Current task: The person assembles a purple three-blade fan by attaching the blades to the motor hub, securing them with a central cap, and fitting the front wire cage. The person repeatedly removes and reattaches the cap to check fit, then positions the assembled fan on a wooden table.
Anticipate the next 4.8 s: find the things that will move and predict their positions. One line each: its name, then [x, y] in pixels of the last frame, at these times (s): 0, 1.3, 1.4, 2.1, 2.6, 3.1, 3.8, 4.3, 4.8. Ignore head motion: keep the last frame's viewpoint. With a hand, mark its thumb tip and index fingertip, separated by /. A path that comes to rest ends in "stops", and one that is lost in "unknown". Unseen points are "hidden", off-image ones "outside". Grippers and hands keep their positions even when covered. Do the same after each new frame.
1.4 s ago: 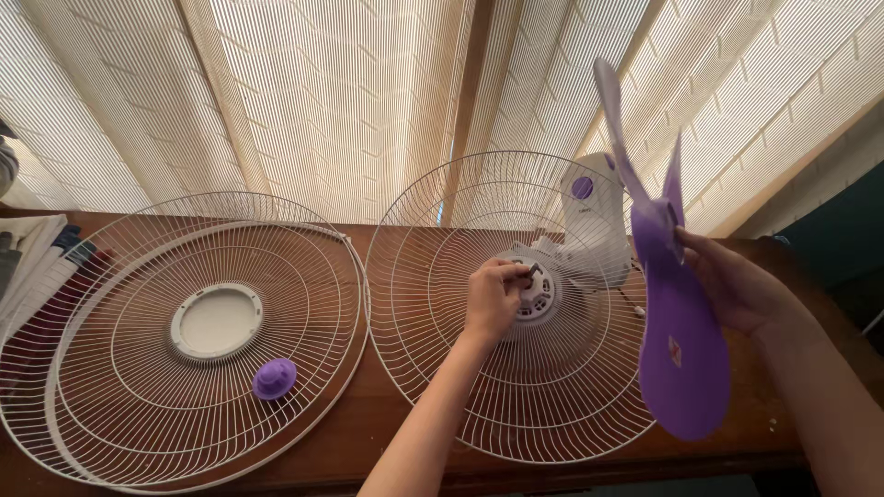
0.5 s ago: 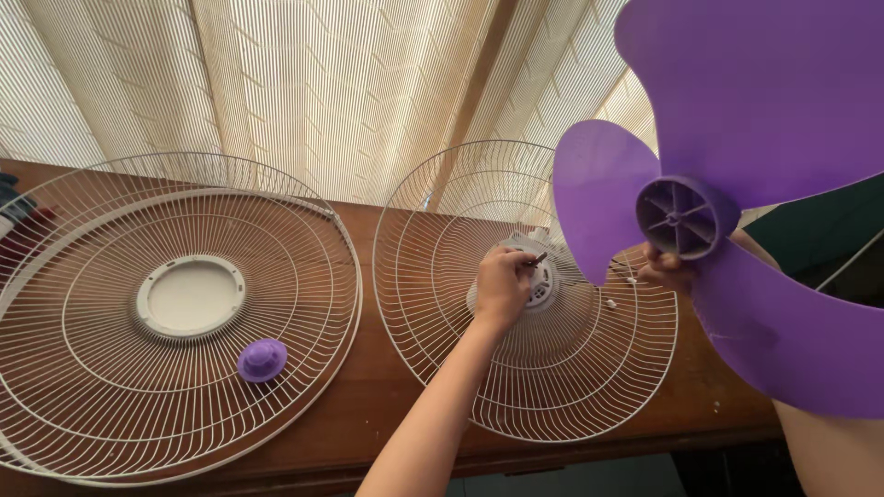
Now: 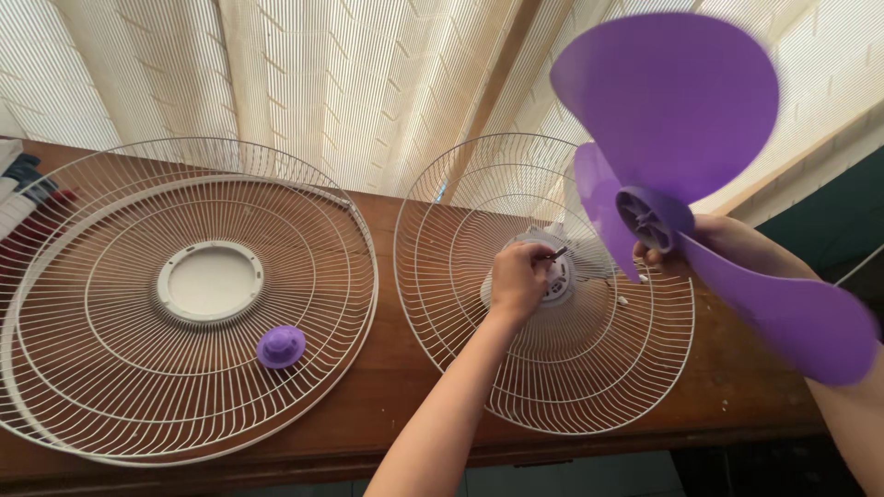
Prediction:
purple three-blade fan propeller: [656, 221] [600, 236] [598, 234] [578, 193] [571, 167] [562, 157] [562, 142] [562, 131] [561, 134]
white fan body with rear wire cage: [544, 275] [563, 272] [563, 272] [545, 232] [543, 220] [546, 216] stops
left hand: [547, 262]/[550, 251] [483, 338]/[411, 309] [490, 349]/[447, 338] [511, 285]/[492, 280] [526, 261]/[497, 262] [528, 247]/[500, 255] stops
right hand: [666, 219]/[644, 241] [615, 225]/[614, 253] [613, 222]/[611, 249] [593, 179]/[596, 200] [577, 163]/[581, 189] [571, 149]/[569, 155] [572, 133]/[556, 131] [573, 122]/[557, 114] [571, 129]/[553, 121]

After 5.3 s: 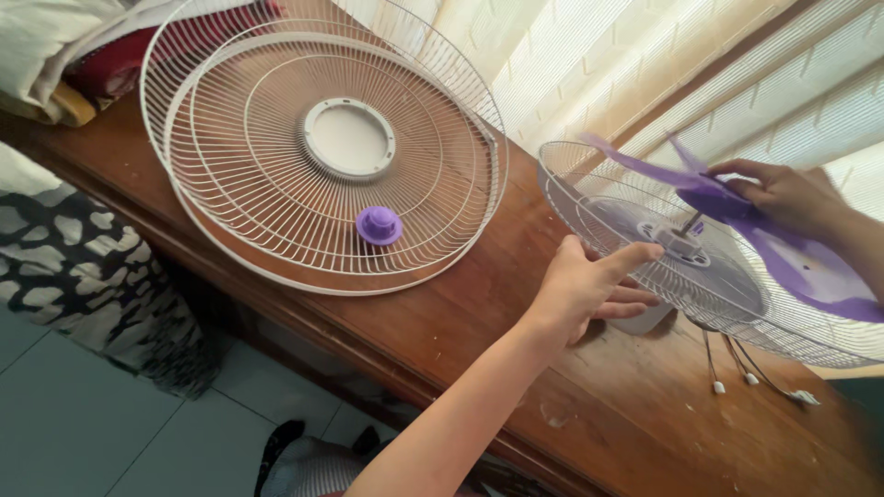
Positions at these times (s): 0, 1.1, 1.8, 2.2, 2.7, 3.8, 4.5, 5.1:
purple three-blade fan propeller: [717, 197] [701, 216] [693, 219] [693, 228] [690, 216] [679, 237] [701, 225] [769, 214]
white fan body with rear wire cage: [674, 247] [668, 243] [662, 245] [668, 256] [669, 244] [610, 270] [610, 263] [681, 256]
left hand: [652, 251]/[608, 250] [650, 261]/[609, 257] [649, 271]/[606, 269] [652, 277]/[605, 271] [633, 270]/[596, 261] [631, 282]/[605, 260] [634, 282]/[600, 260] [714, 294]/[663, 258]
right hand: [726, 191]/[708, 180] [711, 214]/[695, 196] [709, 217]/[701, 207] [710, 221]/[714, 225] [705, 214]/[714, 219] [682, 271]/[684, 217] [706, 249]/[687, 226] [774, 246]/[748, 218]

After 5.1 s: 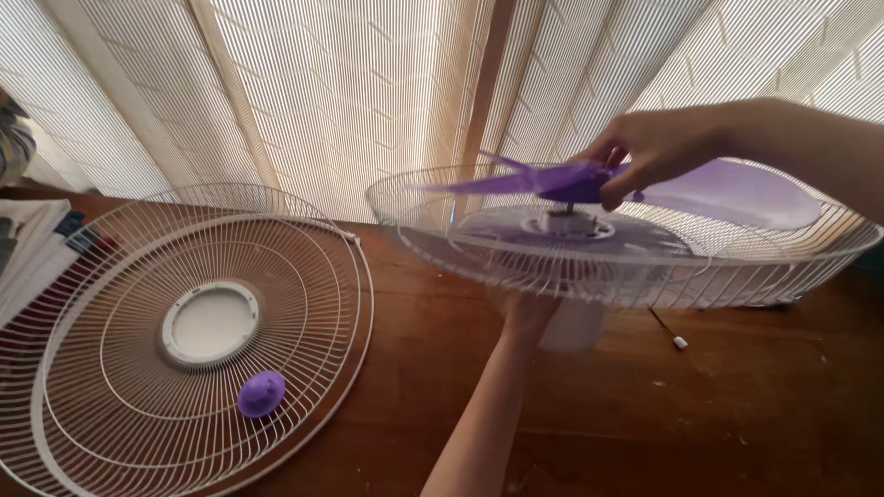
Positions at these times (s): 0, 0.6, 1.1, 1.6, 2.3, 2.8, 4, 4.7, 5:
purple three-blade fan propeller: [576, 182] [591, 182] [593, 182] [595, 187] [598, 188] [611, 191] [618, 193] [621, 186] [623, 194]
white fan body with rear wire cage: [568, 237] [583, 240] [587, 240] [590, 240] [591, 237] [598, 239] [606, 244] [605, 247] [600, 250]
left hand: [590, 275]/[539, 260] [616, 256]/[551, 247] [619, 260]/[549, 244] [618, 257]/[553, 244] [611, 256]/[554, 247] [616, 260]/[567, 255] [626, 265]/[567, 256] [636, 253]/[571, 256] [650, 262]/[579, 242]
right hand: [593, 212]/[570, 190] [618, 204]/[610, 194] [605, 204]/[607, 195] [587, 203]/[615, 201] [588, 207]/[639, 193] [586, 196]/[628, 182] [657, 215]/[604, 167] [658, 212]/[618, 167] [659, 212]/[622, 178]

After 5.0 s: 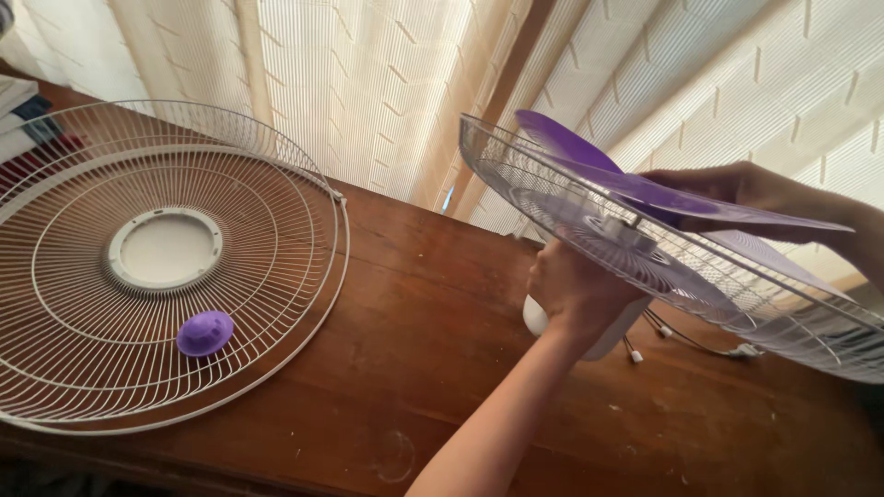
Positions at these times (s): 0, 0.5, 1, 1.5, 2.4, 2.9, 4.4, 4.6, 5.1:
purple three-blade fan propeller: [649, 199] [651, 195] [578, 256] [549, 303] [564, 301] [545, 312] [547, 349] stops
white fan body with rear wire cage: [622, 244] [617, 245] [560, 306] [534, 309] [565, 284] stops
left hand: [670, 268]/[596, 236] [659, 267]/[589, 244] [561, 331]/[546, 328] [449, 376]/[451, 381] [491, 303]/[511, 281] [503, 317]/[509, 297] [497, 352]/[508, 311] [428, 357]/[441, 334] [539, 343]/[535, 349]
right hand: [683, 224]/[651, 183] [691, 226]/[657, 183] [594, 296]/[556, 242] [566, 349]/[541, 272] [570, 345]/[575, 252] [562, 358]/[555, 276] [561, 363]/[551, 338] [553, 369]/[548, 331] [567, 383]/[564, 297]

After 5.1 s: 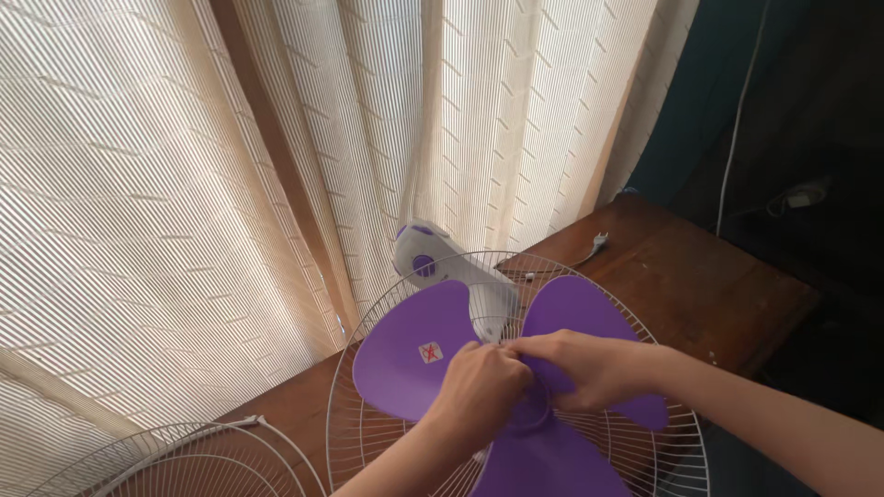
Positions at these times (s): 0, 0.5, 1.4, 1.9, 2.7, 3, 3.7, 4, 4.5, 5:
purple three-blade fan propeller: [525, 398] [530, 397] [527, 396] [524, 395] [514, 390] [518, 394] [508, 379] [509, 381] [506, 380] [522, 373]
left hand: [511, 390]/[513, 397] [517, 393]/[517, 398] [518, 398]/[519, 398] [513, 397]/[517, 398] [511, 402]/[500, 348] [385, 446]/[335, 427] outside outside/[348, 470] [515, 421]/[495, 369] [506, 402]/[497, 350]
right hand: [552, 410]/[499, 357] [565, 414]/[512, 380] [558, 414]/[502, 373] [553, 424]/[508, 366] [544, 425]/[502, 363] [531, 434]/[487, 361] [489, 421]/[519, 349] [519, 416]/[513, 340] [528, 403]/[520, 351] [532, 404]/[531, 337]

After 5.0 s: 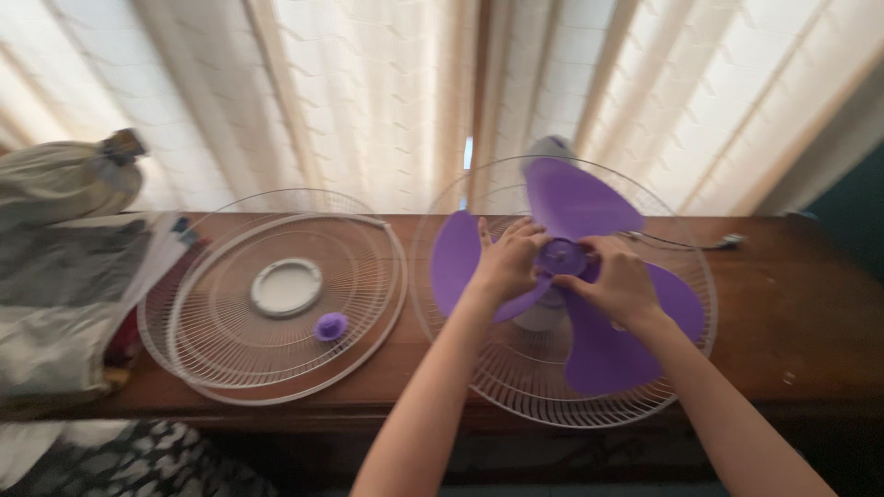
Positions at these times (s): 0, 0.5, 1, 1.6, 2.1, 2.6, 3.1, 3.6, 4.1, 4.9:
purple three-blade fan propeller: [559, 261] [556, 264] [544, 271] [553, 240] [545, 263] stops
small purple hub cap: [330, 327] [330, 328] [325, 280] [583, 234] [552, 257] [548, 255] [551, 261] [555, 260] [553, 259] [557, 265]
left hand: [536, 270]/[550, 235] [328, 327]/[320, 296] [327, 289]/[322, 261] [562, 251]/[566, 189] [547, 281]/[515, 246] [547, 279]/[533, 262] [547, 281]/[530, 261] [542, 286]/[530, 255] stops
right hand: [553, 283]/[582, 247] [549, 285]/[580, 253] [549, 294]/[573, 249] [571, 245]/[574, 213] [556, 268]/[557, 237] [562, 264]/[540, 236] [563, 271]/[543, 247] [555, 276]/[566, 255] [548, 269]/[547, 240] [542, 265]/[571, 258]

